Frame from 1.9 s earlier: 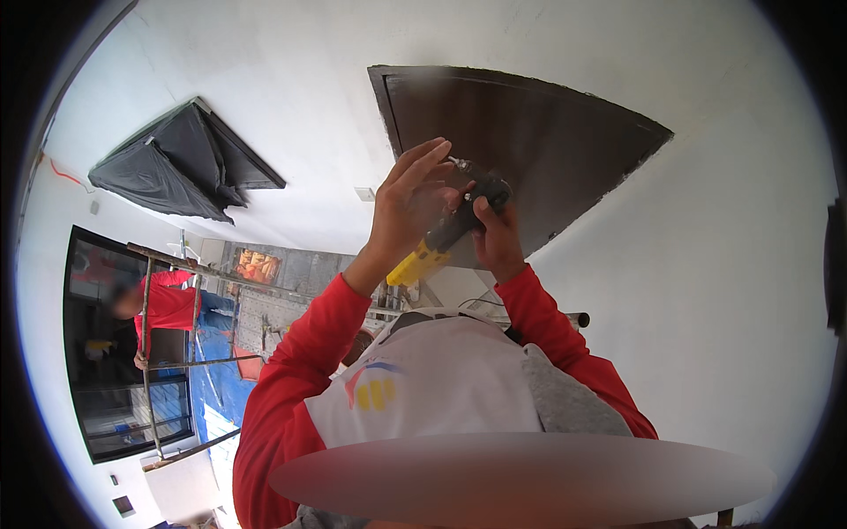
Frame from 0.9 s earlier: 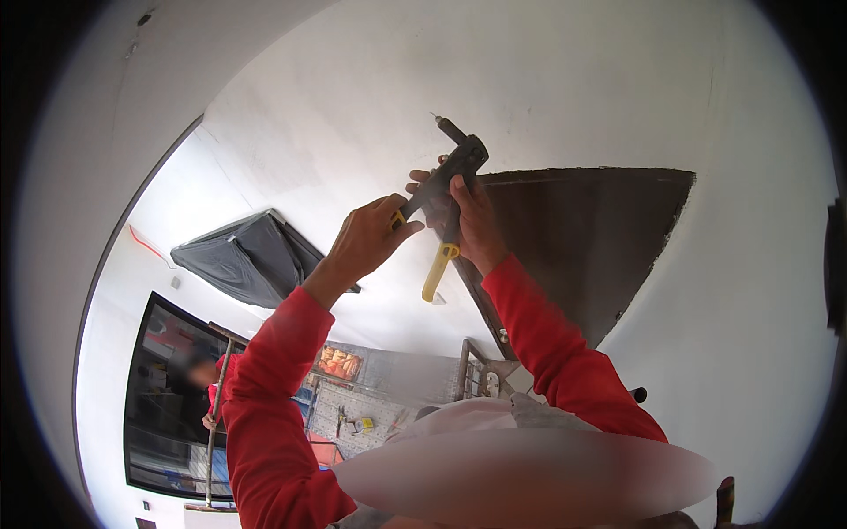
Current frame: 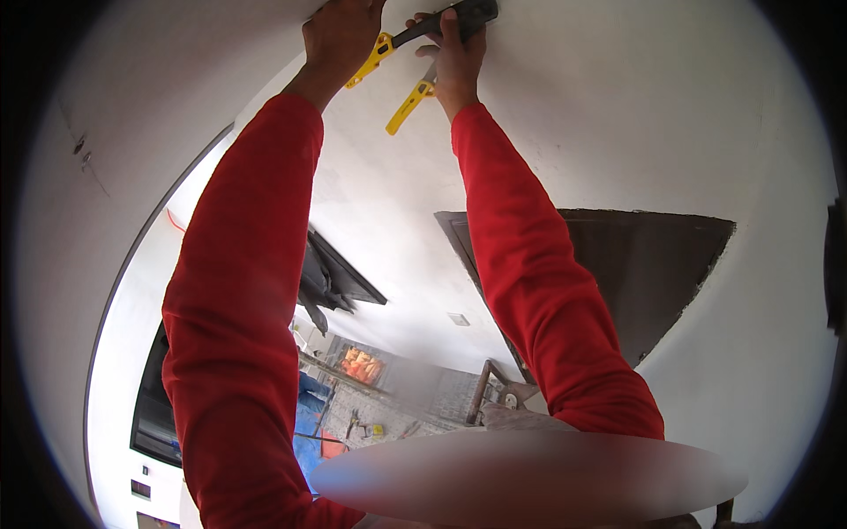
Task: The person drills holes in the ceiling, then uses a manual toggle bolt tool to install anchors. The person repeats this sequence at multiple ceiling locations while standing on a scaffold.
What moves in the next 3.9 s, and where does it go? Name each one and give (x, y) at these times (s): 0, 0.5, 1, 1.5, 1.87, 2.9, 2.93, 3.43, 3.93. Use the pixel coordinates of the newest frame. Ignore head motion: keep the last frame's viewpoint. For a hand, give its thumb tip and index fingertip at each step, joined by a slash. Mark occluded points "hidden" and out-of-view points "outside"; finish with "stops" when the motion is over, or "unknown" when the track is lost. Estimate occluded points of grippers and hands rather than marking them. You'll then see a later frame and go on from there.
black hand riveter with yellow handles: (426, 37) (433, 28) (428, 30) (418, 27) (406, 27) (424, 29) (422, 29) (411, 37) (403, 29)
left hand: outside outside (404, 107)/(356, 19) (381, 89)/(345, 16) (367, 67)/(349, 27) (371, 28)/(344, 36) (371, 29)/(344, 35) (394, 96)/(347, 30) (359, 67)/(343, 30)
right hand: (445, 11)/(444, 9) (449, 4)/(448, 4) outside/(446, 2) (446, 14)/outside outside (427, 62)/(428, 40) (421, 55)/(423, 34) (446, 6)/outside outside

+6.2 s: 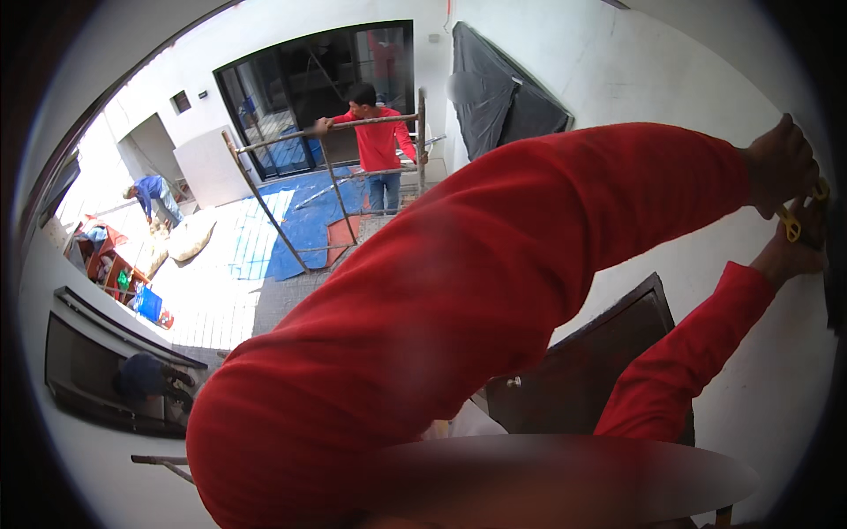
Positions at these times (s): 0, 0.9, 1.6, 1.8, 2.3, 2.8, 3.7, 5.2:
black hand riveter with yellow handles: (810, 212) (810, 218) (803, 209) (803, 206) (814, 252) (802, 236) (806, 222) (803, 211)
left hand: (770, 197)/(798, 165) (786, 167)/(810, 165) (788, 188)/(802, 165) (803, 180)/(788, 150) (806, 191)/(792, 158) (772, 228)/(807, 157) (783, 206)/(797, 174) (787, 167)/(804, 160)

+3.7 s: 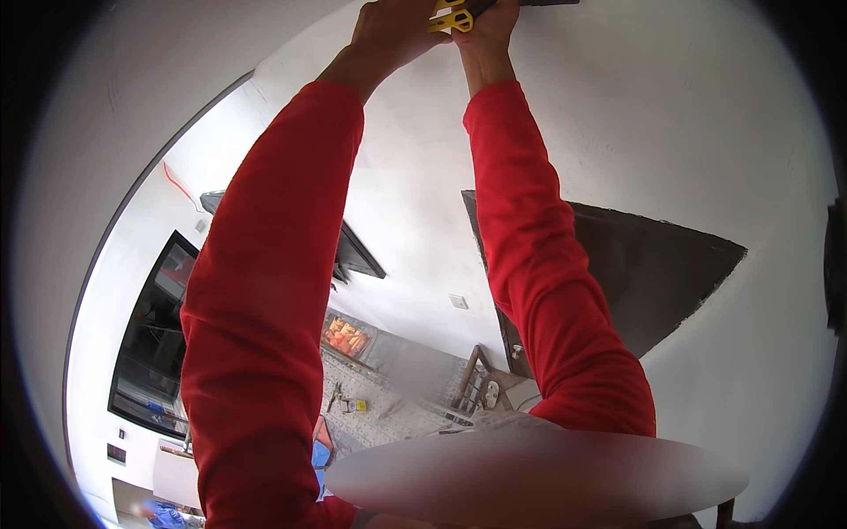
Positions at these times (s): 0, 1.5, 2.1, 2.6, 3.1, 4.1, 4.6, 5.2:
black hand riveter with yellow handles: (476, 9) (467, 9) (541, 86) (431, 410) (395, 497) (450, 422) (444, 427) (392, 415)
left hand: (448, 33)/(429, 0) (419, 9)/outside (508, 129)/(490, 82) (419, 435)/(415, 418) (394, 515)/(386, 506) (444, 431)/(432, 415) (437, 402)/(433, 400) (399, 425)/(400, 416)
right hand: outside outside (575, 68)/(562, 65) (523, 423)/(528, 417) (553, 395)/(558, 397) (469, 417)/(462, 401) (464, 417)/(457, 400) (403, 401)/(395, 388)

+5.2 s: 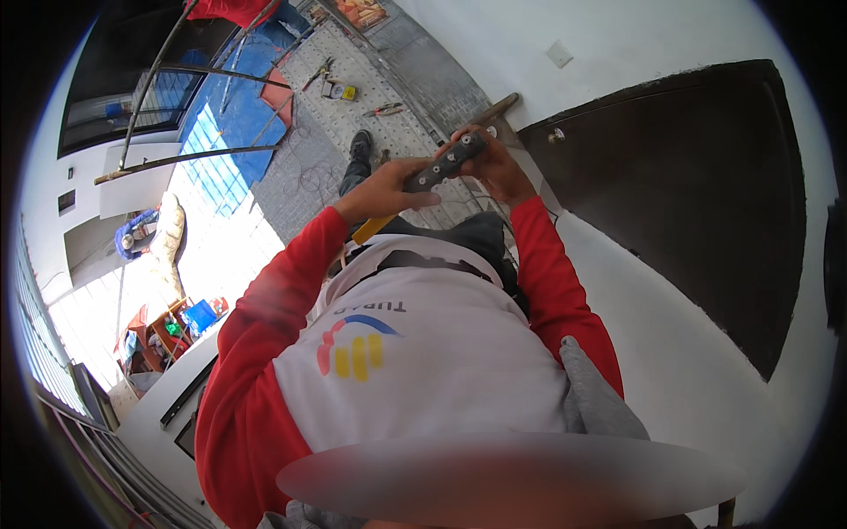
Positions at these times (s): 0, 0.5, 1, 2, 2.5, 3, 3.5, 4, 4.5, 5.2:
black hand riveter with yellow handles: (430, 175) (362, 114) (359, 126) (363, 133) (361, 135) (360, 138) (358, 146) (339, 139) (355, 140) (300, 151)
pliers with red and black handles: (385, 110) (385, 110) (385, 110) (385, 110) (385, 110) (385, 110) (385, 110) (385, 113) (389, 163) (572, 203)
left hand: (437, 200)/(436, 176) (365, 124)/(362, 124) (363, 133)/(362, 140) (366, 141)/(363, 144) (365, 143)/(362, 147) (366, 144)/(363, 151) (364, 147)/(363, 153) (345, 136)/(346, 140) (362, 138)/(362, 144) (315, 145)/(309, 152)
right hand: (459, 164)/(453, 133) (405, 183)/(405, 173) (410, 201)/(410, 195) (410, 200)/(409, 196) (409, 201)/(410, 197) (410, 194)/(411, 191) (400, 141)/(403, 140) (396, 117)/(390, 108) (389, 164)/(397, 167) (550, 218)/(563, 209)

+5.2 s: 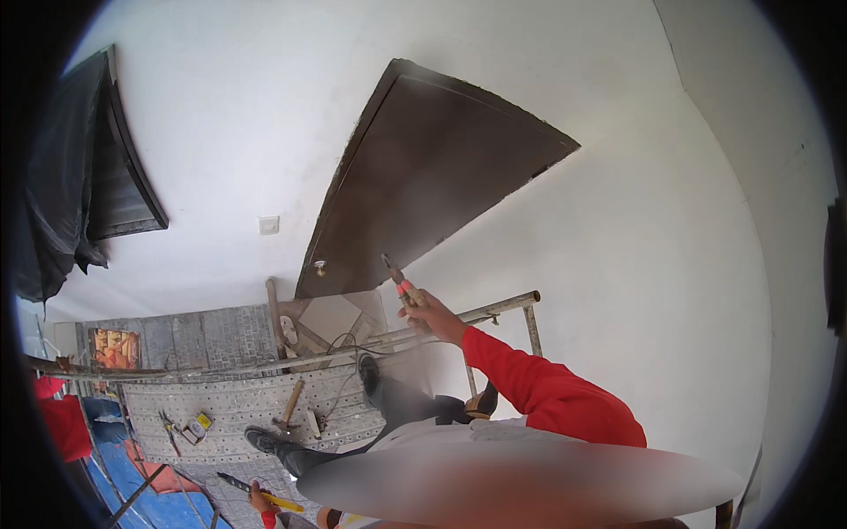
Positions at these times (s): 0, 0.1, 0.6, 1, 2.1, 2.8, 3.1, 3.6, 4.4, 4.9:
black hand riveter with yellow handles: (251, 492) (257, 487) (285, 441) (303, 437) (307, 441) (309, 440) (309, 440) (305, 436) (310, 450) (304, 459)
pliers with red and black handles: (405, 288) (480, 225) (647, 41) (653, 23) (626, 13) (651, 12) (652, 12) (640, 11) (654, 21) (536, 144)
left hand: (251, 477)/(255, 485) (259, 473)/(260, 480) (303, 449)/(297, 453) (312, 436)/(308, 442) (324, 445)/(319, 452) (327, 440)/(320, 444) (323, 441)/(317, 446) (322, 440)/(318, 446) (331, 463)/(328, 464) (321, 466)/(321, 469)
right hand: (410, 311)/(404, 297) (472, 244)/(464, 229) (638, 46)/(634, 38) (647, 27)/(647, 18) (620, 9)/(616, 9) (650, 22)/(657, 22) (651, 21)/(658, 21) (632, 18)/(635, 16) (655, 35)/(658, 27) (532, 156)/(533, 152)

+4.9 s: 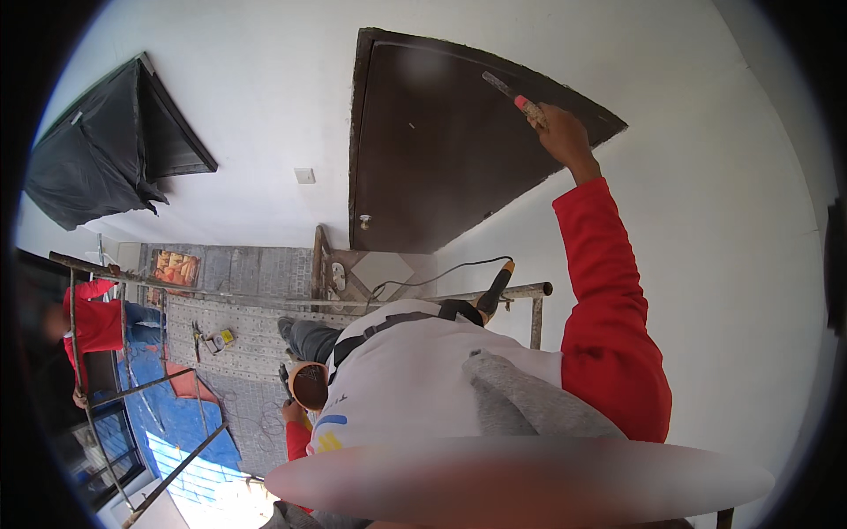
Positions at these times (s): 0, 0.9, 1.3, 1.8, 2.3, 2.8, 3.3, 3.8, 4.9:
black hand riveter with yellow handles: (286, 384) (239, 339) (272, 299) (281, 260) (231, 311) (262, 389) (302, 377) (287, 353) (255, 378)
pliers with red and black handles: (523, 104) (564, 292) (543, 294) (544, 293) hidden hidden hidden hidden hidden
left hand: (297, 394)/(298, 397) (255, 350)/(249, 354) (286, 312)/(276, 312) (298, 273)/(288, 276) (240, 315)/(247, 324) (266, 383)/(279, 395) (300, 375)/(316, 382) (281, 359)/(287, 358) (317, 408)/(318, 408)
right hand: (531, 121)/(536, 117) (554, 287)/(557, 285) (535, 301)/(541, 291) (532, 300)/(546, 290) (542, 245)/(543, 235) (482, 274)/(475, 267) (454, 313)/(449, 308) (440, 353)/(444, 351) (357, 338)/(347, 333)

